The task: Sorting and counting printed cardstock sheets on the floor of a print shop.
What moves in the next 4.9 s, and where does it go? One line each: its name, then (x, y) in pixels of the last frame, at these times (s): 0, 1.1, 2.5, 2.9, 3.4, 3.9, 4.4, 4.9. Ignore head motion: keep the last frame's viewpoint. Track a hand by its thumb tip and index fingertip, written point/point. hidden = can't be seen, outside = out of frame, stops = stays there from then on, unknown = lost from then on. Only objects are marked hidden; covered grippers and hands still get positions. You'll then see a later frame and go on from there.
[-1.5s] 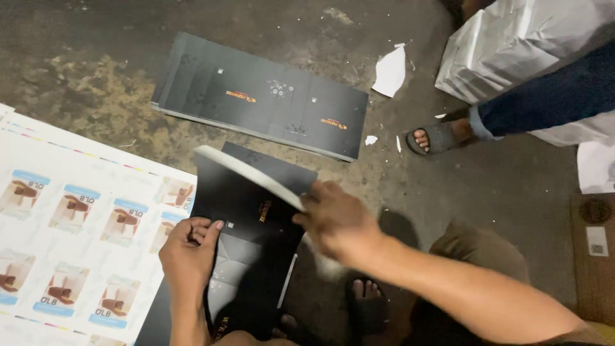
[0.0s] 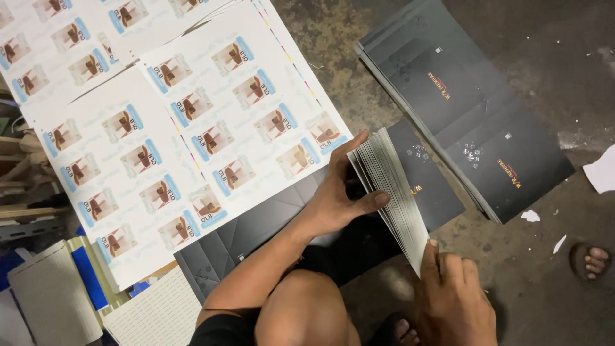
stack of black printed cardstock sheets with white backs: (380, 211) (378, 217) (377, 218) (374, 215) (375, 215) (367, 221) stops
left hand: (383, 200)/(361, 133) (357, 201)/(362, 184) (380, 191)/(342, 194) (379, 187)/(337, 191) (382, 190)/(343, 192) (374, 197)/(331, 199) stops
right hand: (425, 279)/(430, 240) (407, 278)/(439, 241) (415, 281)/(427, 237) (414, 273)/(428, 235) (415, 277)/(430, 238) (406, 282)/(419, 245) stops

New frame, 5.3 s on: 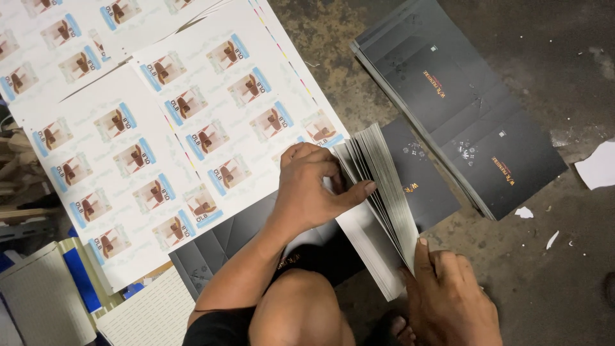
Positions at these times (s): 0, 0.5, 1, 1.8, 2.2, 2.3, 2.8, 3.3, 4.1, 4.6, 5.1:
left hand: (372, 191)/(334, 195) (356, 189)/(345, 192) (380, 200)/(334, 194) (377, 194)/(340, 193) (350, 193)/(346, 179) (365, 185)/(336, 194) (378, 200)/(332, 196) (376, 196)/(334, 196) (369, 192)/(333, 197) (374, 202)/(325, 198) (371, 198)/(327, 197)

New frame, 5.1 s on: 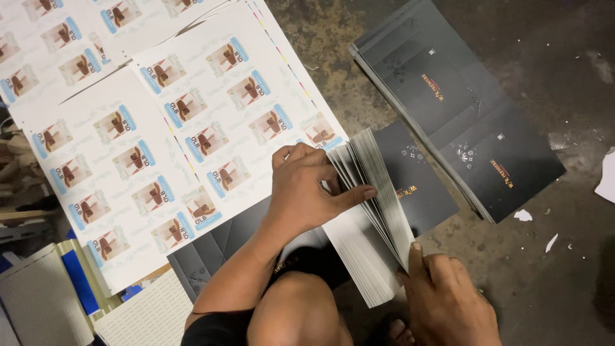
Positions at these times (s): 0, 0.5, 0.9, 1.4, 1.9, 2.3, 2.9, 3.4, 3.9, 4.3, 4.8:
left hand: (372, 199)/(328, 197) (372, 196)/(334, 195) (368, 191)/(333, 195) (375, 206)/(335, 196) (373, 203)/(337, 197) (373, 204)/(336, 197) (351, 205)/(347, 198) (373, 206)/(329, 199) (373, 204)/(333, 197) (367, 194)/(338, 191) (372, 202)/(333, 191)
right hand: (402, 282)/(411, 245) (404, 280)/(418, 241) (399, 280)/(411, 246) (404, 286)/(414, 248) (405, 278)/(414, 242) (403, 278)/(413, 241) (403, 264)/(426, 230) (403, 297)/(406, 250) (400, 280)/(406, 246) (401, 275)/(418, 244) (398, 287)/(405, 249)

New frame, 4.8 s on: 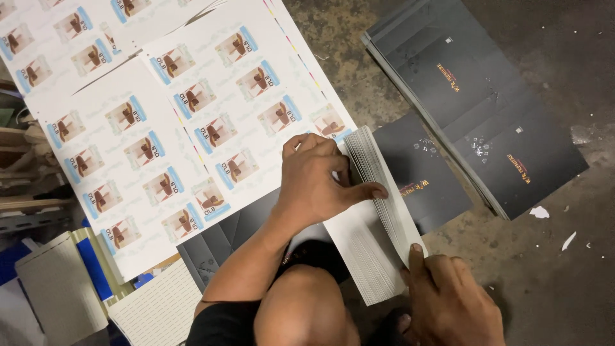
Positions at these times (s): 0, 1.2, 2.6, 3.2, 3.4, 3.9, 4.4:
left hand: (383, 197)/(342, 185) (380, 192)/(341, 190) (379, 200)/(336, 191) (376, 197)/(338, 193) (375, 199)/(339, 186) (378, 194)/(361, 188) (374, 195)/(335, 188)
right hand: (407, 284)/(415, 246) (415, 272)/(420, 239) (413, 276)/(417, 244) (414, 278)/(415, 240) (415, 276)/(416, 240) (437, 253)/(452, 229) (414, 296)/(411, 250)

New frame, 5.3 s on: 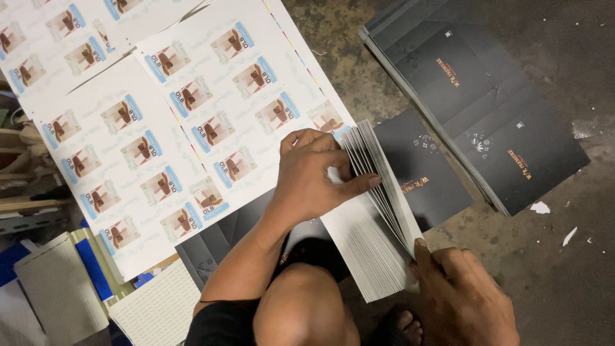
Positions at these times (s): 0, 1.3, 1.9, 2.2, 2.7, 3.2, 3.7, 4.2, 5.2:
stack of black printed cardstock sheets with white backs: (365, 211) (361, 214) (365, 215) (372, 215) (375, 216) (378, 215) (360, 218) stops
left hand: (377, 185)/(341, 182) (377, 190)/(334, 187) (371, 189)/(338, 181) (360, 190)/(361, 180) (370, 196)/(364, 187) (377, 184)/(363, 184) (382, 196)/(345, 185) (381, 199)/(340, 188) (380, 193)/(340, 188)
right hand: (422, 276)/(414, 239) (414, 278)/(410, 251) (417, 268)/(416, 240) (460, 224)/(476, 209) (463, 203)/(486, 193) (437, 254)/(441, 227) (422, 289)/(419, 233) (421, 294)/(416, 236) (420, 274)/(421, 237)

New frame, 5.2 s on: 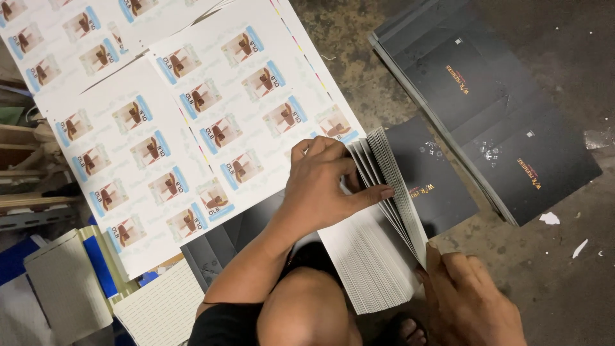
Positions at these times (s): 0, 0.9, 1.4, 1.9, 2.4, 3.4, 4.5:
left hand: (389, 201)/(348, 196) (380, 187)/(355, 186) (387, 197)/(339, 191) (385, 193)/(339, 193) (366, 191)/(366, 175) (383, 192)/(342, 190) (384, 185)/(345, 192)
right hand: (427, 284)/(429, 247) (438, 264)/(453, 249) (435, 284)/(429, 250) (429, 288)/(430, 268) (420, 262)/(442, 245) (421, 283)/(424, 249) (421, 260)/(424, 254)

